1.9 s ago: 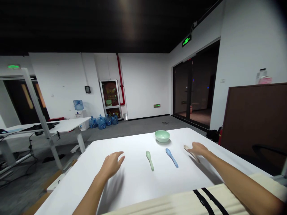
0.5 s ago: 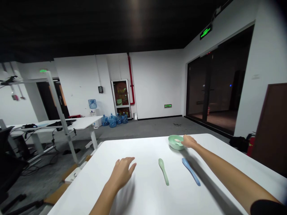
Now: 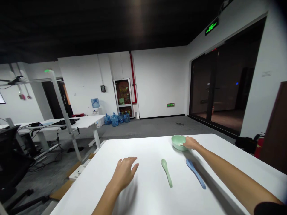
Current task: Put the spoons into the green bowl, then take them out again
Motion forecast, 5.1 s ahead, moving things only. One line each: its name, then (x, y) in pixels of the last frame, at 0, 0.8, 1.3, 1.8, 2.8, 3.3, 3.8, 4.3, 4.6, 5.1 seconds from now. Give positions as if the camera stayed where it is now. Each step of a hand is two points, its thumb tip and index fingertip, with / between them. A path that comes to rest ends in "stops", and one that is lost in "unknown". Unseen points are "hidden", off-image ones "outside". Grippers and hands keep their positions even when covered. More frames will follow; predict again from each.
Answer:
beige spoon: (182, 145) (186, 147) (186, 147) (186, 147) (182, 142) (180, 139) (176, 165) (177, 174) stops
right hand: (183, 145)/(186, 142) (199, 155)/(201, 149) (202, 163)/(202, 157) (200, 161)/(202, 158) (183, 146)/(184, 145) (180, 143)/(184, 145) (177, 169)/(180, 172) (179, 177)/(181, 178) (180, 179)/(181, 180) (178, 181)/(180, 180)

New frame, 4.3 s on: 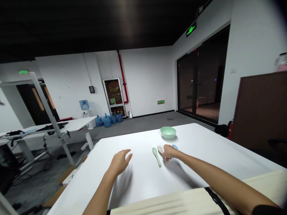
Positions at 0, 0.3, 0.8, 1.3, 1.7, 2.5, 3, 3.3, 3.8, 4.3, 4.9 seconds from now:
green spoon: (157, 156) (157, 156) (157, 156) (157, 156) (157, 156) (159, 147) (187, 144) (191, 146) (192, 147) (192, 148) (193, 149)
right hand: (165, 158)/(167, 159) (166, 159)/(168, 160) (166, 161)/(167, 160) (165, 159)/(166, 159) (158, 155)/(161, 155) (161, 150)/(165, 152) (190, 147)/(191, 148) (194, 150)/(194, 148) (197, 152)/(196, 152) (197, 152)/(196, 152) (181, 138)/(185, 140)

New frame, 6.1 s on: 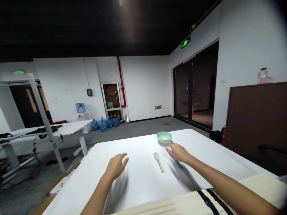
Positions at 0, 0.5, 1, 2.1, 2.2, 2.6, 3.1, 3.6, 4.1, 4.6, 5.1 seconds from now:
beige spoon: (159, 162) (159, 162) (156, 158) hidden hidden (167, 140) stops
right hand: (167, 149)/(169, 149) (158, 158)/(163, 159) (160, 162)/(161, 161) (165, 139)/(167, 136) unknown

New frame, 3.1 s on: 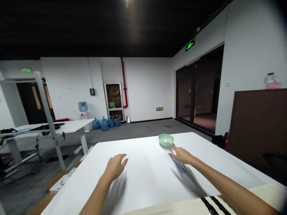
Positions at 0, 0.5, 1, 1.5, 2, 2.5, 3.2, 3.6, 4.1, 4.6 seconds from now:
beige spoon: (169, 142) (169, 142) (169, 142) (169, 142) (167, 141) (166, 139) (170, 160) (170, 161) stops

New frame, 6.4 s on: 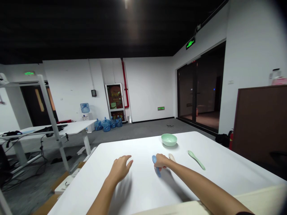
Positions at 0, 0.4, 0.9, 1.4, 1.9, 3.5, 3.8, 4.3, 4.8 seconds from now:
beige spoon: (172, 158) (172, 158) (172, 158) (172, 158) (172, 158) hidden (169, 139) (169, 141) (171, 142)
right hand: (158, 169)/(159, 168) (154, 158)/(159, 161) (174, 151)/(174, 146) (179, 155)/(180, 151) (178, 155)/(179, 152) unknown

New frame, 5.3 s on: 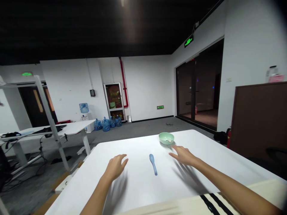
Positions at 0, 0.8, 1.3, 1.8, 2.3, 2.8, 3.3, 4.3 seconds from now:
beige spoon: (169, 141) (169, 141) (169, 141) (166, 140) (176, 136) (188, 147) (195, 152) (196, 154)
right hand: (171, 153)/(171, 149) (169, 144)/(171, 144) (168, 138)/(169, 138) (165, 139)/(168, 137) (179, 140)/(182, 145) (191, 152)/(194, 154) (200, 159)/(201, 160) (200, 160)/(201, 160)

